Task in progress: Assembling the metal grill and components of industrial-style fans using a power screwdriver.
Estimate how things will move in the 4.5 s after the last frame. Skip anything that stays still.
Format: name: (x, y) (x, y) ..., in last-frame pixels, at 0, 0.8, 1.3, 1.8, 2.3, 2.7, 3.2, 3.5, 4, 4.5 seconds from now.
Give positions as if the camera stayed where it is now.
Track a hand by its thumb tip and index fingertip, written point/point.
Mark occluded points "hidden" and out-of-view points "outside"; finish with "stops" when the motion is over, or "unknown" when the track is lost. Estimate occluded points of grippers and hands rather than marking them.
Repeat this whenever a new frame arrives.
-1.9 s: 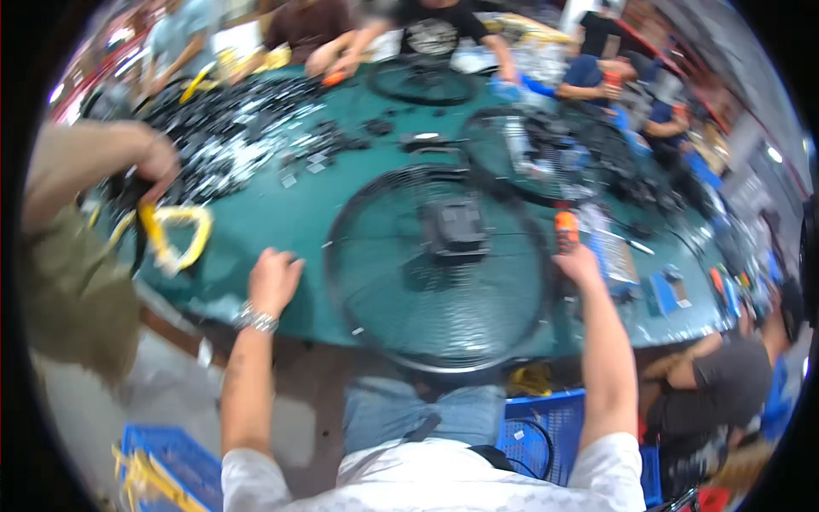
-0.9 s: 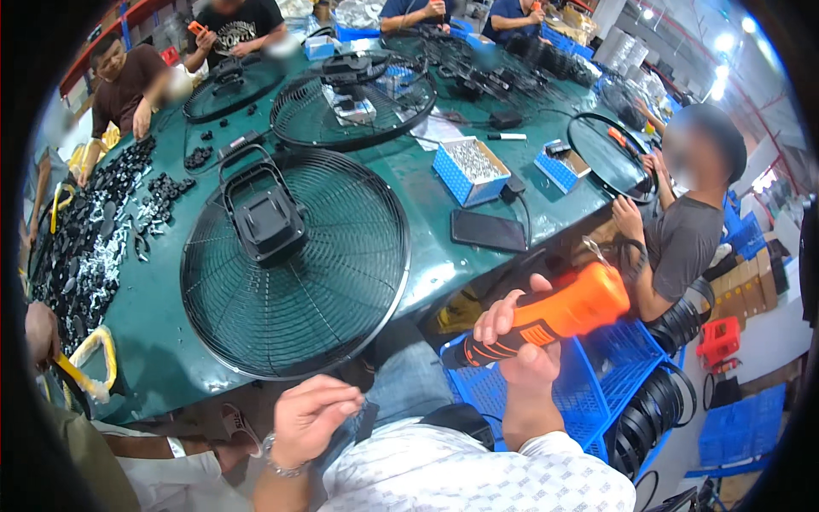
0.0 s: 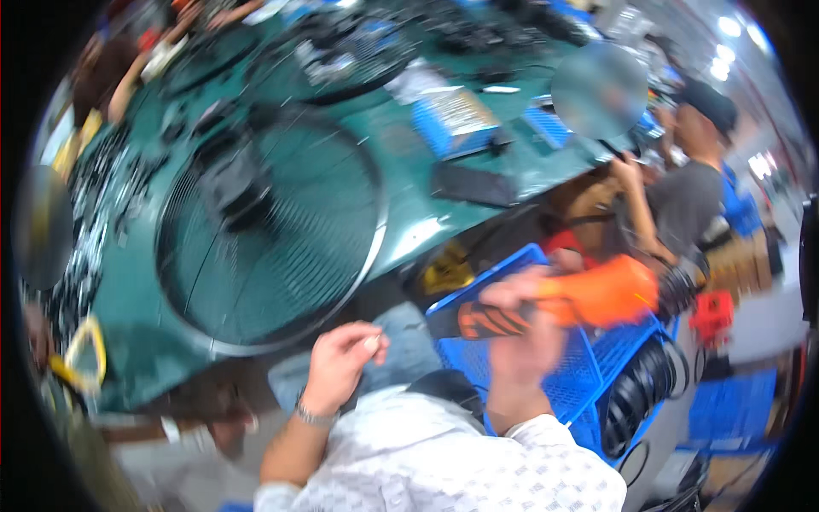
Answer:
orange and black power screwdriver: (563, 301) (482, 357) (462, 354) (447, 363) (422, 365) (414, 361) (397, 372) (391, 383) (372, 398) (366, 398)
left hand: (373, 343)/(380, 334) (341, 343)/(355, 335) (339, 341)/(355, 338) (331, 344)/(347, 335) (329, 337)/(348, 330) (329, 331)/(347, 325) (296, 351)/(301, 330) (305, 340)/(305, 321) (318, 336)/(314, 321) (324, 333)/(318, 318)
right hand: (555, 311)/(559, 248) (491, 398)/(549, 301) (473, 400)/(516, 306) (450, 414)/(510, 314) (419, 413)/(489, 327) (409, 409)/(477, 322) (391, 423)/(464, 349) (379, 429)/(448, 372) (359, 424)/(400, 396) (358, 422)/(392, 397)

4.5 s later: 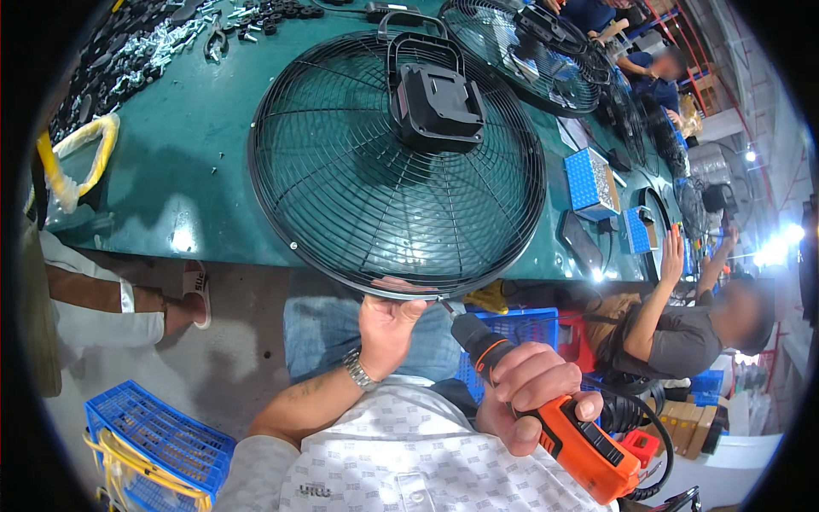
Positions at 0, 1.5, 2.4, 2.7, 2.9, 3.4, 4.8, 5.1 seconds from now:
black round fan grill with motor housing: (397, 166) (408, 164) (399, 161) (402, 162) (405, 161) (401, 163) (421, 123) (438, 105)
orange and black power screwdriver: (546, 404) (609, 386) (624, 344) (622, 302) (609, 273) (592, 285) (590, 302) (587, 301)
left hand: (422, 303)/(413, 283) (394, 304)/(398, 284) (374, 298)/(370, 273) (376, 301)/(385, 277) (382, 300)/(397, 280) (376, 298)/(391, 283) (368, 227)/(373, 162) (403, 157)/(408, 104)
right hand: (507, 425)/(594, 409) (611, 414)/(654, 376) (626, 342)/(661, 324) (623, 280)/(653, 278) (601, 244)/(631, 243) (579, 263)/(617, 262) (574, 287)/(610, 267) (576, 286)/(603, 269)

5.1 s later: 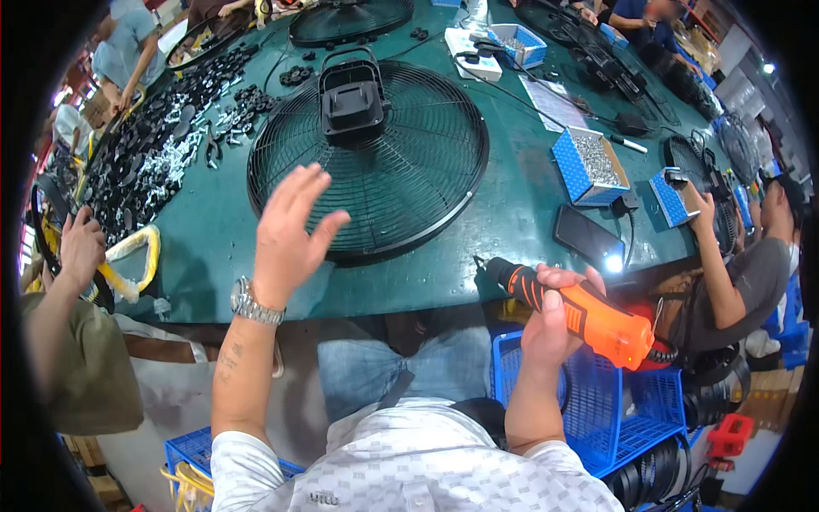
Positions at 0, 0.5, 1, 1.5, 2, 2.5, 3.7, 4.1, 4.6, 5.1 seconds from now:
black round fan grill with motor housing: (367, 159) (385, 152) (364, 131) (358, 151) (361, 162) (361, 178) stops
orange and black power screwdriver: (572, 311) (568, 320) (515, 263) (508, 276) (528, 307) (537, 318) (524, 327) (513, 334) (495, 320) (493, 319)
left hand: (340, 219)/(323, 178) (372, 257)/(378, 191) (367, 196)/(362, 102) (374, 233)/(377, 152) (352, 260)/(350, 214) (351, 280)/(340, 228) (375, 322)/(372, 323) (378, 321)/(379, 310) (368, 300)/(382, 302) (368, 295)/(384, 305)
right hand: (551, 296)/(589, 267) (541, 313)/(587, 286) (475, 256)/(520, 216) (486, 272)/(517, 229) (523, 311)/(555, 258) (533, 323)/(566, 269) (515, 344)/(550, 289) (519, 371)/(564, 297) (503, 360)/(559, 298) (498, 363)/(554, 296)

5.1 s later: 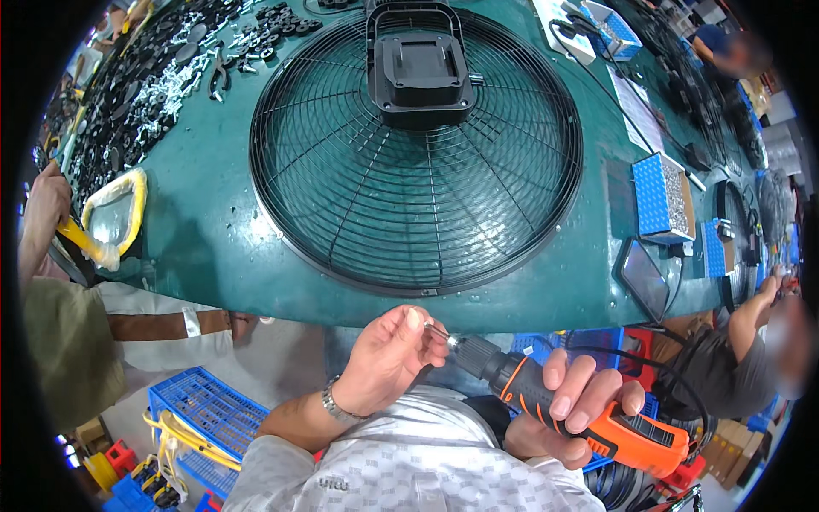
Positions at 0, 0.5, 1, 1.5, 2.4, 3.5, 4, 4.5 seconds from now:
black round fan grill with motor housing: (416, 150) (416, 150) (416, 150) (416, 150) (432, 149) (440, 159) (442, 161) (418, 134)
orange and black power screwdriver: (573, 403) (571, 415) (557, 415) (542, 424) (506, 442) (492, 433) (478, 430) (572, 471)
left hand: (410, 311)/(428, 325) (409, 311)/(433, 320) (413, 338)/(434, 328) (238, 124)/(249, 88) (405, 12)/(394, 9) (402, 5)/(396, 6) (403, 16)/(405, 3) (364, 21)/(366, 1)
right hand: (568, 454)/(640, 400) (560, 461)/(631, 414) (534, 457)/(614, 418) (499, 450)/(592, 427) (447, 464)/(559, 467) (455, 475)/(534, 465) (437, 449)/(501, 465) (540, 502)/(625, 477)

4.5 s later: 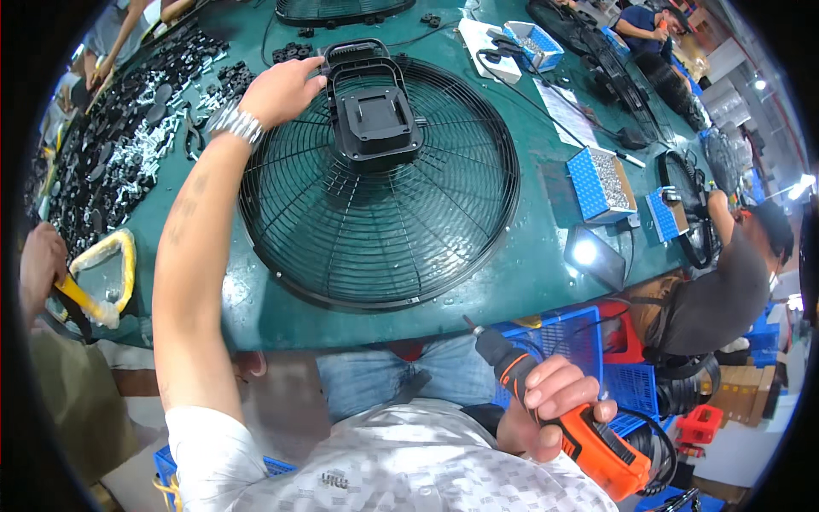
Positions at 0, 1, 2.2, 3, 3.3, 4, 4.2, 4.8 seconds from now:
orange and black power screwdriver: (564, 412) (602, 384) (650, 335) (637, 310) (637, 295) (685, 248) (711, 217) (663, 296)
left hand: (320, 80)/(320, 60) (382, 306)/(373, 250) (389, 306)/(363, 257) (389, 310)/(375, 261) (391, 312)/(378, 265) (388, 317)/(370, 284) (382, 314)/(360, 276) (370, 147)/(373, 110)
right hand: (547, 445)/(614, 405) (580, 391)/(618, 349) (648, 323)/(668, 301) (635, 296)/(652, 268) (638, 279)/(655, 249) (685, 228)/(687, 216) (706, 199)/(719, 193) (652, 295)/(663, 263)

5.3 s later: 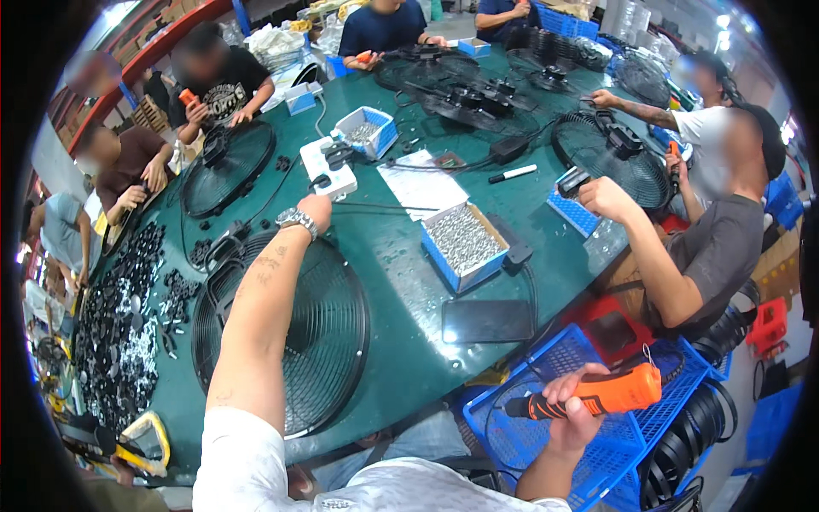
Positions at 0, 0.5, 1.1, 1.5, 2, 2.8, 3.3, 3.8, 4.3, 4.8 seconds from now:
black round fan grill with motor housing: (288, 330) (288, 330) (288, 330) (288, 330) (288, 330) (284, 369) stops
orange and black power screwdriver: (589, 396) (595, 381) (579, 368) (524, 404) (520, 422) (511, 391) (453, 252) (407, 201) (331, 173) (307, 181)
left hand: (321, 211)/(321, 211) (321, 207)/(324, 205) (233, 214)/(246, 202) (196, 349)/(202, 341) (215, 305)/(222, 319) (233, 356)/(224, 356) (212, 300)/(221, 294) (269, 266)/(277, 259) (271, 258)/(278, 253) (262, 254)/(275, 257)
right hand: (570, 403)/(591, 362) (568, 391)/(588, 352) (547, 382)/(562, 337) (482, 420)/(502, 372) (502, 427)/(513, 373) (494, 402)/(511, 337) (437, 251)/(450, 209) (386, 196)/(406, 155) (300, 171)/(323, 141) (273, 183)/(295, 150)

